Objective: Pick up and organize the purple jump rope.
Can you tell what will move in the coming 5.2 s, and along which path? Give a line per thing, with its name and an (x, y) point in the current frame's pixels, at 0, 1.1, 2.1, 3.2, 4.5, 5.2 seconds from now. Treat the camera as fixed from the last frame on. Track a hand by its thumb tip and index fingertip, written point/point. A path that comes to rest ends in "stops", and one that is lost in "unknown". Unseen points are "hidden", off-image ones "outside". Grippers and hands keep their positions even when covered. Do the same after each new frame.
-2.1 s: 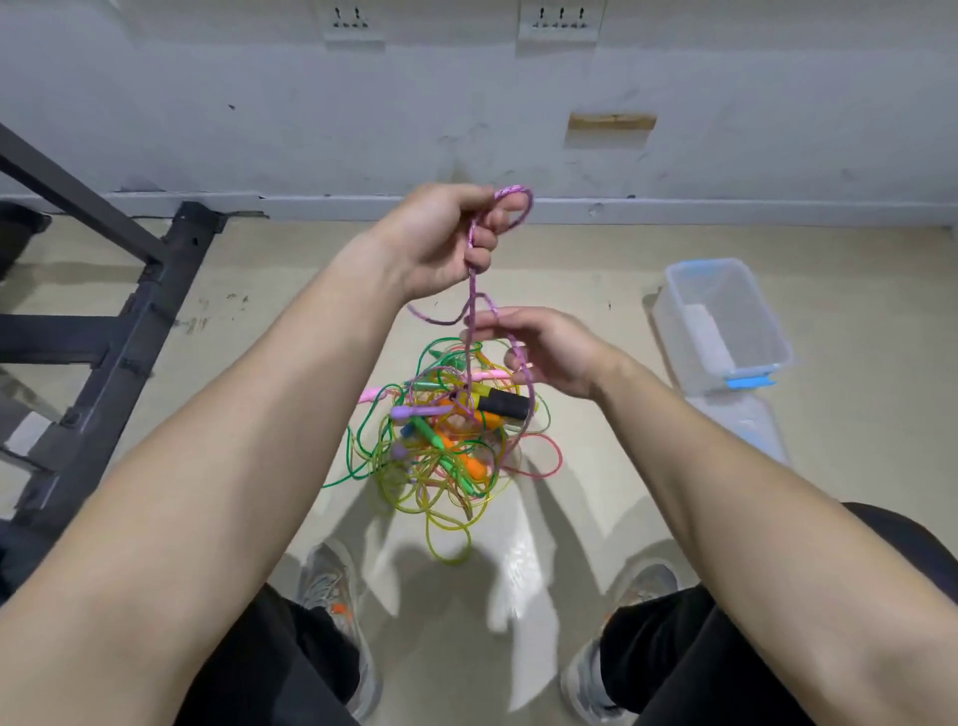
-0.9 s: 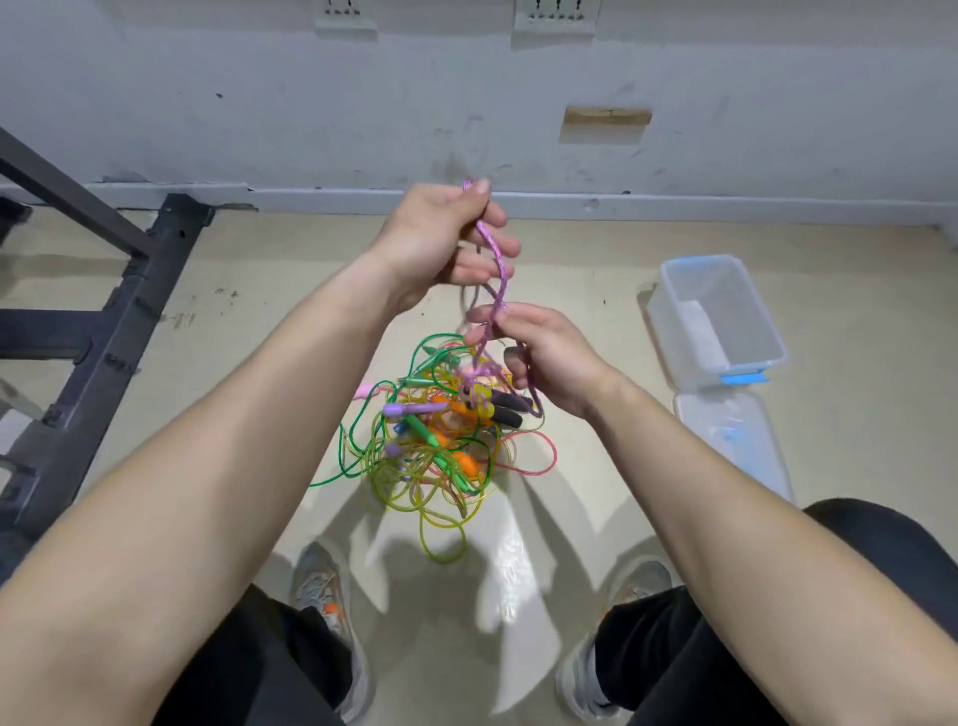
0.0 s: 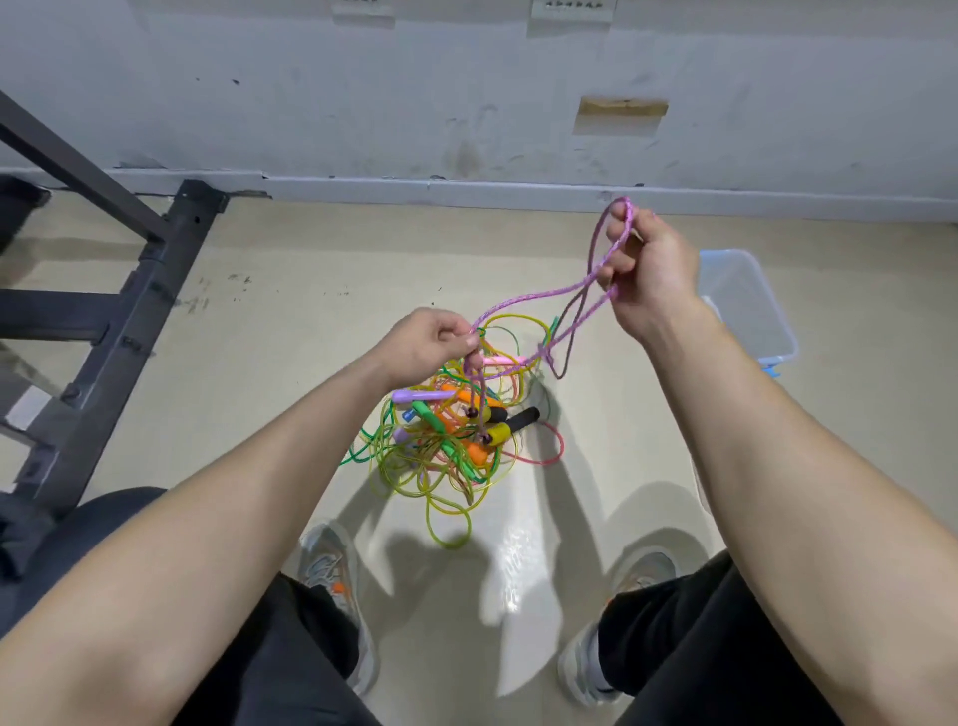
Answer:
purple jump rope with black and yellow handles: (501, 374) (528, 368) (537, 375) (534, 381) (539, 429) (517, 399)
left hand: (474, 344)/(476, 358) (516, 373)/(512, 370) (506, 356)/(495, 389) (495, 371)/(483, 384) (408, 290)/(426, 307) (464, 418)/(462, 411)
right hand: (620, 224)/(616, 214) (540, 255)/(530, 276) (580, 264)/(583, 275) (559, 330)/(562, 354) (661, 329)/(650, 336) (540, 483)/(536, 486)

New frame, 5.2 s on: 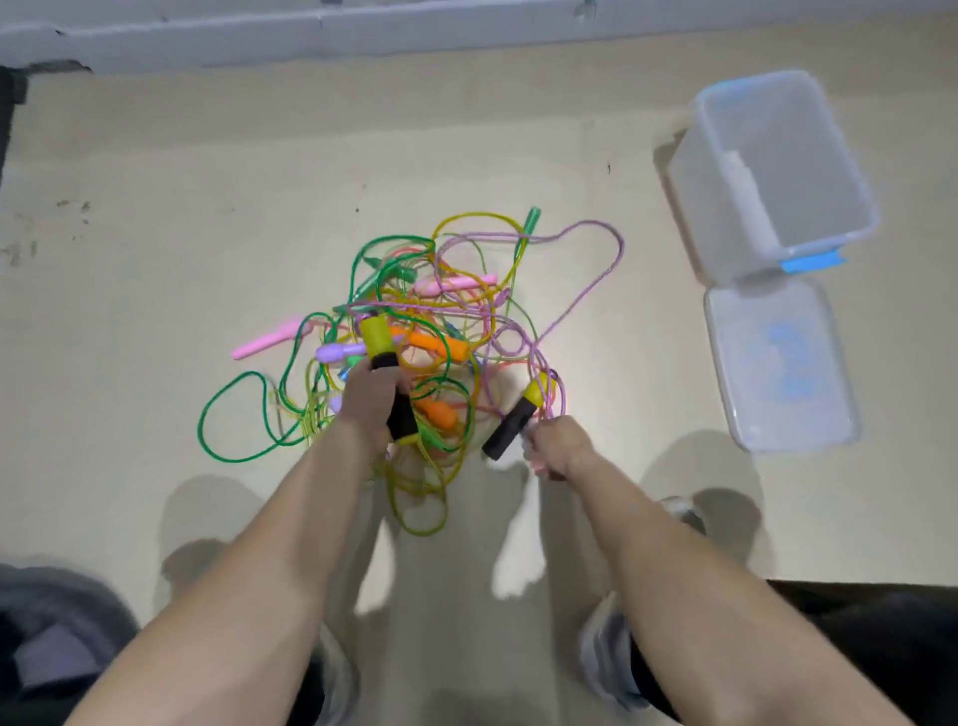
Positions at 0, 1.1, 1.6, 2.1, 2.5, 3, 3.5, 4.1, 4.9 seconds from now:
purple jump rope with black and yellow handles: (486, 344) (442, 438) outside (313, 624) (498, 587) (435, 699) (480, 606) (370, 509) (340, 460)
left hand: (408, 393)/(405, 379) (471, 378)/(479, 355) outside/(513, 700) (343, 645)/(380, 571) (460, 648)/(456, 412) (457, 579)/(499, 583) (416, 665)/(434, 555) (308, 405)/(343, 399) (277, 358)/(234, 315)
right hand: (530, 446)/(525, 452) (447, 381)/(445, 382) (498, 639)/(408, 549) (497, 482)/(561, 512) (397, 481)/(450, 534) (462, 435)/(446, 454) (483, 373)/(511, 384) (409, 486)/(405, 475) (450, 438)/(475, 482)

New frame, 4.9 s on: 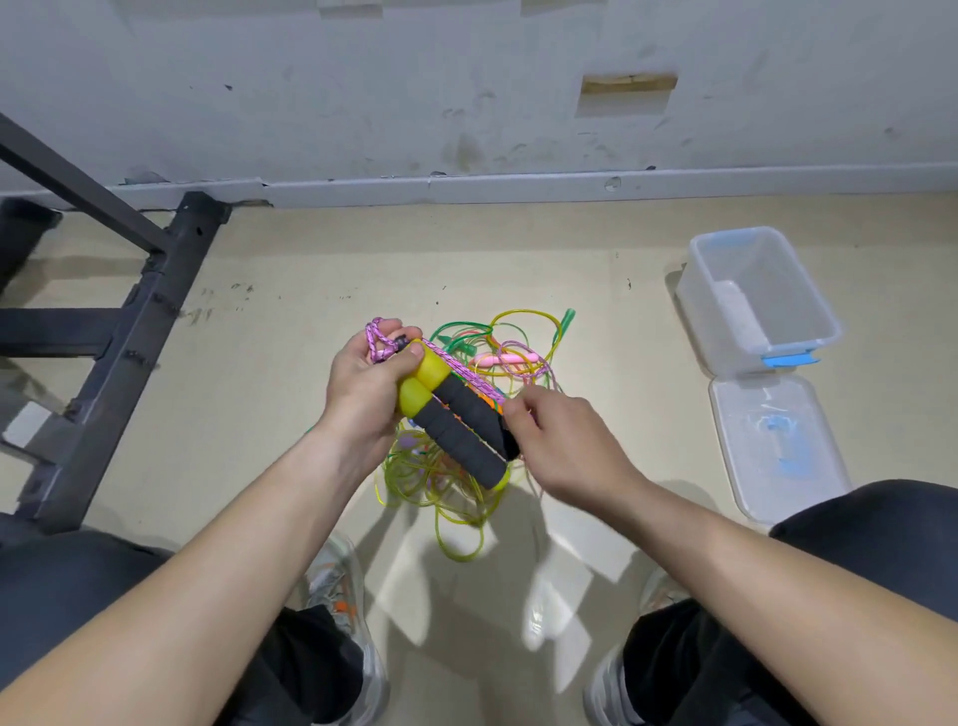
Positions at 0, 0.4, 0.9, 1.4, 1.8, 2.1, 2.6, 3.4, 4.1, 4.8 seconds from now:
purple jump rope with black and yellow handles: (446, 407) (474, 391) (464, 464) (463, 482) (456, 461) (451, 481) (450, 481) (483, 503) (484, 484) (481, 489)
left hand: (421, 351)/(406, 327) (431, 342)/(411, 331) (490, 428)/(496, 385) (494, 453)/(512, 410) (472, 428)/(487, 386) (469, 457)/(496, 417) (472, 454)/(496, 412) (503, 467)/(507, 463) (489, 445)/(499, 435) (483, 448)/(491, 443)
right hand: (508, 396)/(519, 429) (447, 461)/(441, 473) (514, 403)/(524, 436) (491, 401)/(512, 440) (505, 406)/(526, 435) (489, 425)/(482, 433) (503, 424)/(502, 439) (522, 446)/(540, 458) (489, 437)/(506, 438) (500, 440)/(512, 434)

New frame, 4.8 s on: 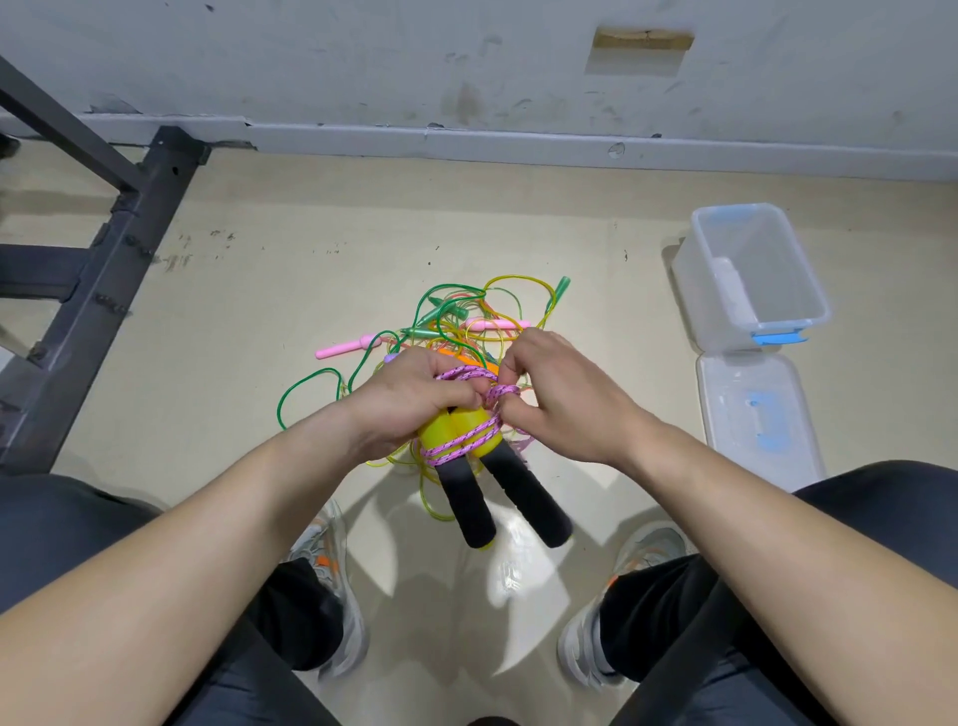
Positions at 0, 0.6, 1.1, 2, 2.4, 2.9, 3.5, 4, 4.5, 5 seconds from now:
purple jump rope with black and yellow handles: (476, 445) (491, 437) (491, 431) (396, 379) (375, 346) (366, 331) (342, 327) (371, 345) (462, 410) (470, 396)
left hand: (480, 403)/(488, 400) (472, 366)/(455, 404) (497, 412)/(453, 412) (389, 359)/(349, 348) (366, 312)/(328, 304) (360, 307)/(325, 294) (324, 302)/(293, 287) (368, 319)/(326, 306) (464, 379)/(436, 356) (443, 315)/(441, 334)
right hand: (498, 397)/(511, 392) (500, 383)/(514, 393) (502, 361)/(517, 369) (540, 380)/(495, 399) (514, 432)/(494, 443) (518, 459)/(544, 478) (545, 468)/(530, 461) (536, 451)/(541, 408) (475, 357)/(494, 378) (490, 334)/(509, 368)

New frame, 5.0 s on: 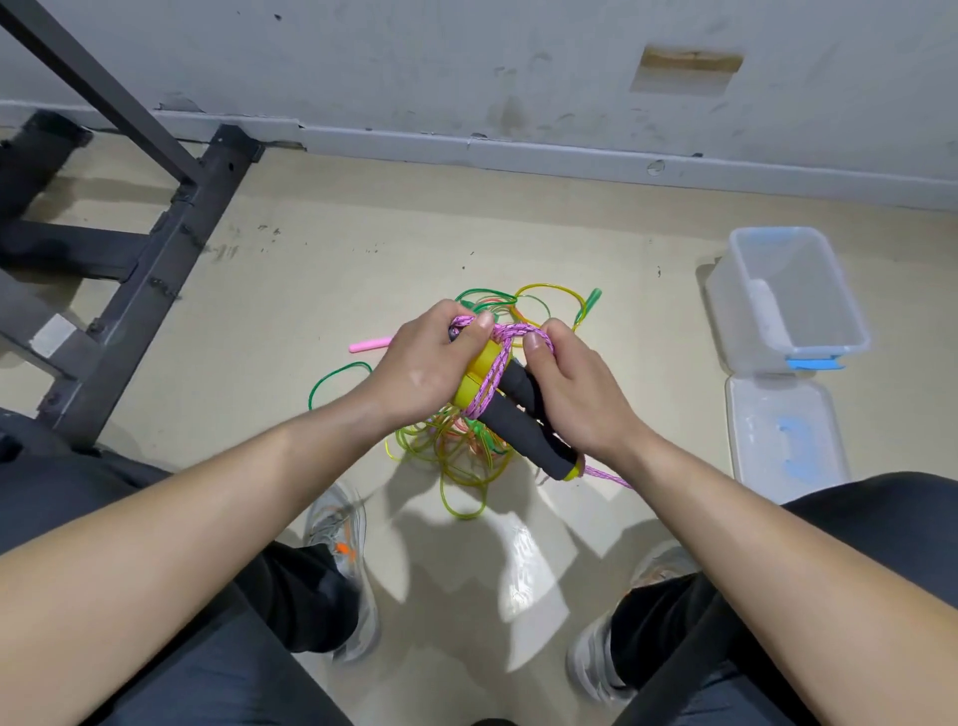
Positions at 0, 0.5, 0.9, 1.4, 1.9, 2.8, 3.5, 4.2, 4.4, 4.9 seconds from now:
purple jump rope with black and yellow handles: (506, 392) (488, 392) (486, 297) (545, 393) (505, 325) (498, 330) (502, 324) (463, 289) (481, 320) (501, 353)
left hand: (486, 313)/(481, 331) (485, 318)/(481, 335) (428, 235)/(440, 291) (527, 309)/(524, 327) (460, 255)/(458, 272) (466, 269)/(452, 275) (442, 256)/(441, 281) (419, 246)/(433, 272) (429, 247)/(432, 282) (476, 281)/(462, 281)
right hand: (531, 333)/(546, 367) (594, 309)/(586, 335) (493, 368)/(471, 384) (544, 343)/(564, 354) (503, 383)/(517, 417) (503, 369)/(524, 378) (512, 370)/(526, 404) (579, 342)/(544, 342) (575, 348)/(564, 365) (574, 383)/(586, 408)

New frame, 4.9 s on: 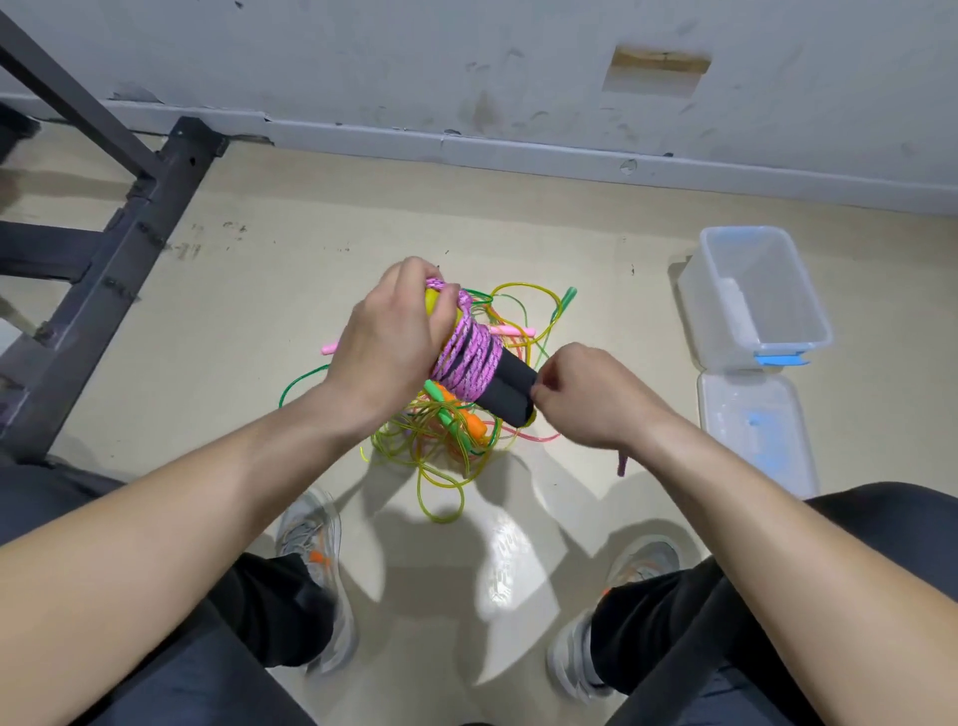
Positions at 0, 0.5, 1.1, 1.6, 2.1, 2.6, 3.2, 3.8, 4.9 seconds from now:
purple jump rope with black and yellow handles: (473, 356) (483, 392) (509, 404) (537, 404) (531, 417) (534, 414) (508, 425) (503, 405) (570, 428)
left hand: (447, 283)/(432, 283) (480, 329)/(456, 331) (503, 328)/(493, 334) (525, 357)/(499, 369) (496, 373)/(498, 378) (504, 344)/(513, 385) (482, 367)/(474, 375) (494, 380)/(501, 386) (524, 268)/(546, 282)
right hand: (548, 385)/(560, 410) (513, 409)/(525, 397) (518, 415)/(484, 406) (535, 314)/(501, 319) (515, 331)/(500, 329) (529, 340)/(527, 339) (495, 400)/(493, 393) (511, 380)/(503, 373) (529, 362)/(540, 402)

